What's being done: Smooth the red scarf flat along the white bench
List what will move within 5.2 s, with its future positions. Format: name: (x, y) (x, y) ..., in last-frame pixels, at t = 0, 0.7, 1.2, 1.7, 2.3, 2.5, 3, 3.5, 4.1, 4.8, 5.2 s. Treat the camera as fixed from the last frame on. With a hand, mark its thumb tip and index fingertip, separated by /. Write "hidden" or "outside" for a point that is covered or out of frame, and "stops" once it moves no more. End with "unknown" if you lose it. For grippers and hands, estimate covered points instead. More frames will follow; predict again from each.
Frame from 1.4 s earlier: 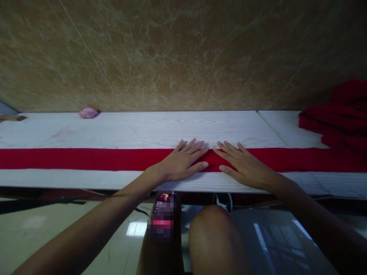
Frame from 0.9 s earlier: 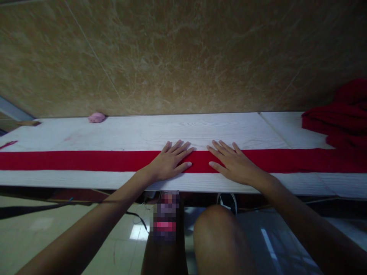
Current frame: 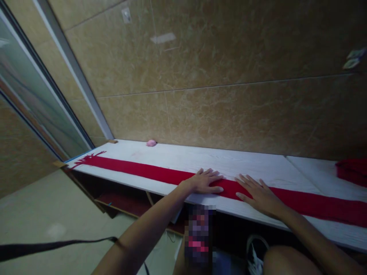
long red scarf: (222, 188) (207, 185) (211, 185) (216, 189) (221, 187) (221, 188) (218, 186) (217, 185) (222, 186) stops
left hand: (222, 191)/(221, 176) (198, 173)/(198, 164) (248, 186)/(249, 176) (247, 191)/(247, 180) (237, 187)/(238, 189) (237, 188)/(240, 191) (233, 197)/(236, 195) (233, 197)/(237, 194) (229, 199)/(230, 193) (230, 199)/(231, 192) (232, 195)/(231, 192)
right hand: (234, 194)/(232, 180) (234, 194)/(232, 179) (235, 194)/(236, 180) (257, 194)/(248, 183) (242, 195)/(240, 197) (241, 198)/(237, 199) (240, 198)/(237, 202) (241, 198)/(237, 201) stops

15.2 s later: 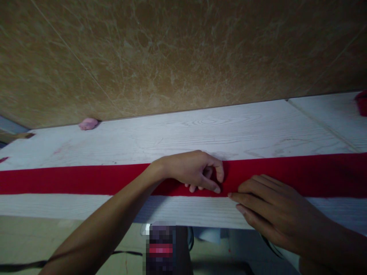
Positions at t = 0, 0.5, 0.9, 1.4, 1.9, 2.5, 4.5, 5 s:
long red scarf: (203, 179) (203, 178) (203, 178) (202, 178) (201, 180) (203, 181) (194, 176) (188, 175)
left hand: (222, 198)/(219, 187) (223, 197)/(218, 186) (223, 196)/(218, 186) (222, 198)/(219, 187) (221, 193)/(219, 187) (231, 196)/(219, 185) (72, 190)/(89, 178) (83, 172)/(93, 160)
right hand: (242, 201)/(231, 201) (241, 201)/(229, 200) (241, 201)/(230, 202) (241, 200)/(230, 201) (258, 203)/(245, 202) (285, 188)/(289, 198) (306, 183)/(284, 159) (279, 183)/(262, 160)

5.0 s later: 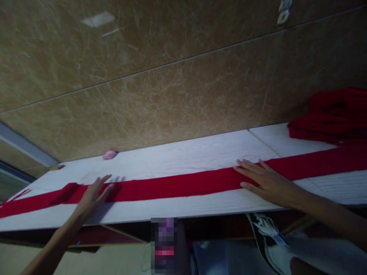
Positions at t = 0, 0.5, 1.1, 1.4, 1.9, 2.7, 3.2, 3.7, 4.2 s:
long red scarf: (183, 185) (186, 184) (185, 184) (186, 184) (187, 185) (186, 185) (187, 185) (192, 185) (191, 185)
left hand: (112, 186)/(116, 179) (196, 195)/(198, 191) (195, 193)/(197, 190) (195, 192)/(197, 186) (196, 193)/(197, 191) (186, 183)/(187, 171) (190, 197)/(190, 175) (184, 187)/(183, 172) (146, 196)/(147, 180)
right hand: (240, 184)/(231, 171) (211, 191)/(207, 187) (205, 190)/(205, 191) (204, 187)/(205, 190) (206, 192)/(207, 193) (194, 184)/(188, 172) (196, 196)/(191, 175) (195, 189)/(189, 175) (195, 191)/(190, 175)

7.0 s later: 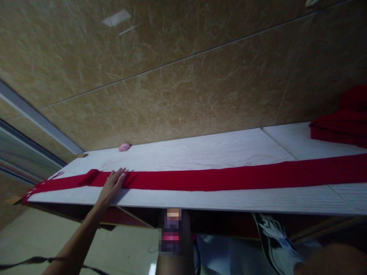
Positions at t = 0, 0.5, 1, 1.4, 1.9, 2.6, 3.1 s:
left hand: (124, 174)/(127, 169) (142, 173)/(144, 166) (210, 179)/(212, 167) (210, 189)/(212, 172) (220, 175)/(220, 163) (228, 195)/(228, 171) (227, 194)/(228, 171)

